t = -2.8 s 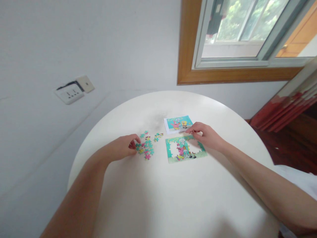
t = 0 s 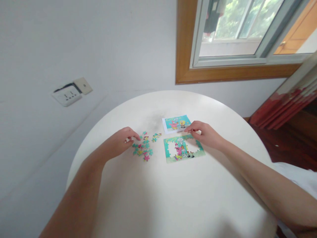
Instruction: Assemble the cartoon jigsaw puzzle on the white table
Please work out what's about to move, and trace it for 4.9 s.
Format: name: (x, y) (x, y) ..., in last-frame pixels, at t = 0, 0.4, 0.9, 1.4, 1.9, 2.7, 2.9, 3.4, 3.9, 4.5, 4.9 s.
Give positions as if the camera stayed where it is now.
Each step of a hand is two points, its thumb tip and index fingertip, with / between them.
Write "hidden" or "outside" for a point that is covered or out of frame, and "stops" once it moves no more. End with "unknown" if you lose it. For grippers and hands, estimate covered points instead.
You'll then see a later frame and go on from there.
pink puzzle piece: (147, 158) (147, 158) (147, 158) (147, 158) (147, 158) (148, 157) (149, 159) (155, 156) (172, 150) (174, 151) (175, 152)
left hand: (134, 141)/(138, 141) (150, 140)/(150, 138) (154, 141)/(152, 139) (152, 141)/(154, 139) (139, 143)/(139, 141) (142, 154)/(142, 152) (144, 160)/(144, 157) (156, 157)/(151, 158) (170, 149)/(170, 149) stops
right hand: (193, 132)/(185, 133) (193, 132)/(185, 133) (193, 131)/(185, 132) (193, 131)/(185, 132) (191, 134)/(183, 134) (148, 158)/(149, 157) (150, 158)/(150, 157) (171, 146)/(167, 144) (184, 154)/(179, 154) stops

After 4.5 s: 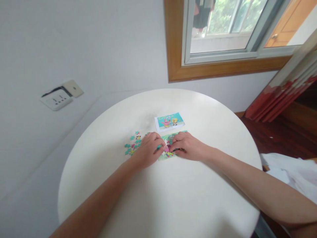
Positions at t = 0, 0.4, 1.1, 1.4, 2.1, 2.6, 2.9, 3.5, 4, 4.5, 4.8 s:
pink and teal puzzle piece: (131, 146) (131, 146) (131, 146) (131, 146) (131, 146) (131, 146) (131, 146) (131, 146) (135, 146) (137, 145) (137, 144)
left hand: (164, 147)/(164, 148) (164, 148)/(164, 148) (153, 147)/(154, 147) (154, 153)/(152, 154) (131, 147)/(133, 146) (132, 155)/(135, 151) (126, 152)/(130, 146) (125, 152)/(129, 148) (126, 153)/(131, 146) (129, 153)/(134, 147) (137, 148)/(134, 151)
right hand: (175, 152)/(170, 153) (175, 152)/(170, 153) (175, 152)/(167, 152) (175, 152)/(167, 152) (176, 151)/(167, 153) (149, 160)/(146, 154) (137, 156)/(137, 149) (135, 147)/(133, 146) (139, 146)/(138, 146) (142, 145)/(140, 145) (143, 145)/(140, 145)

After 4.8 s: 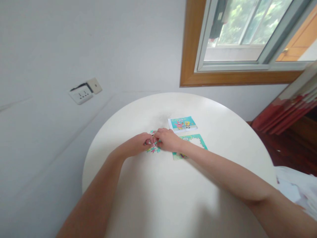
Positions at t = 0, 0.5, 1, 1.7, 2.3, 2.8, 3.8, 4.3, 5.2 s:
pink and teal puzzle piece: (155, 141) (165, 136) (179, 135) (179, 145) stops
left hand: (153, 145)/(150, 147) (162, 142)/(160, 143) (172, 146)/(173, 145) (174, 152)/(182, 151) (172, 151)/(180, 151) (171, 150)/(180, 150) (170, 150)/(181, 149) (162, 135)/(167, 135) (144, 132)/(147, 129)
right hand: (158, 143)/(155, 143) (166, 136)/(168, 140) (181, 136)/(182, 139) (179, 142)/(179, 143) (179, 143)/(179, 142) (178, 143)/(179, 142) (183, 141)/(179, 144) (185, 134)/(182, 137) (162, 134)/(158, 132)

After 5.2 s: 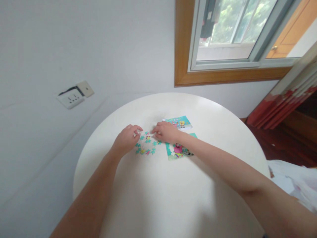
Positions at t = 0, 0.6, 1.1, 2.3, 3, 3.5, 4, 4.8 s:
teal puzzle piece with pink patch: (147, 152) (147, 152) (148, 153) (149, 150) (171, 141) (174, 135) (176, 136) (174, 144)
left hand: (138, 134)/(142, 132) (136, 133)/(140, 130) (140, 136)/(143, 134) (147, 148)/(147, 151) (168, 143)/(168, 145) (167, 141)/(166, 143) (168, 141)/(168, 142) (169, 146)/(168, 149)
right hand: (156, 135)/(153, 134) (150, 156)/(146, 151) (152, 153)/(150, 153) (157, 145)/(153, 143) (173, 139)/(176, 143) (178, 134)/(179, 139) (178, 136)/(180, 140) (178, 143)/(179, 148)

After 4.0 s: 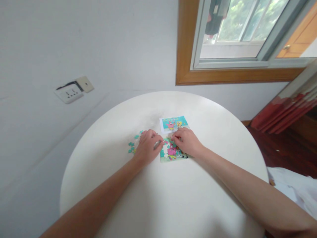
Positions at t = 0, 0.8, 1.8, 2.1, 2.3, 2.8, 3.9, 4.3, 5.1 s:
teal puzzle piece with pink patch: (171, 137) (169, 145) (166, 145) (166, 147) stops
left hand: (163, 142)/(162, 143) (163, 147)/(161, 150) (158, 146)/(158, 146) (158, 148)/(158, 146) (159, 149)/(158, 147) (159, 148)/(158, 147) (135, 132)/(139, 131) (134, 134)/(139, 131) (137, 135)/(139, 131)
right hand: (173, 137)/(175, 142) (173, 145)/(174, 150) (167, 146)/(169, 149) (166, 149)/(169, 151) (166, 150)/(169, 152) (166, 147)/(171, 151) (171, 140)/(171, 143) (159, 138)/(155, 136) (147, 132)/(142, 131)

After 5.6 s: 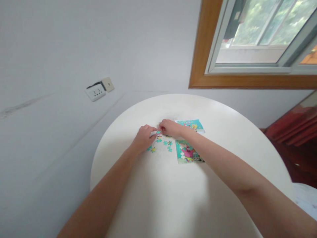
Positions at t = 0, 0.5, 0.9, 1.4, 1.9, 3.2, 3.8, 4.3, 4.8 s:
light turquoise patterned puzzle piece: (158, 132) (162, 129) (179, 139) (181, 144) (184, 144) (184, 140) (184, 143) stops
left hand: (156, 134)/(157, 131) (160, 130)/(159, 130) (176, 141)/(175, 143) (178, 143)/(177, 143) (178, 144)/(177, 143) (181, 141)/(182, 141) (181, 144)/(181, 145) (182, 146)/(182, 145) (180, 144)/(180, 141)
right hand: (164, 131)/(160, 131) (165, 129)/(166, 133) (182, 140)/(185, 145) (186, 146)/(188, 150) (187, 144)/(189, 149) (187, 141)/(187, 143) (186, 140)/(184, 143) (187, 141)/(183, 142) (189, 140)/(183, 140)

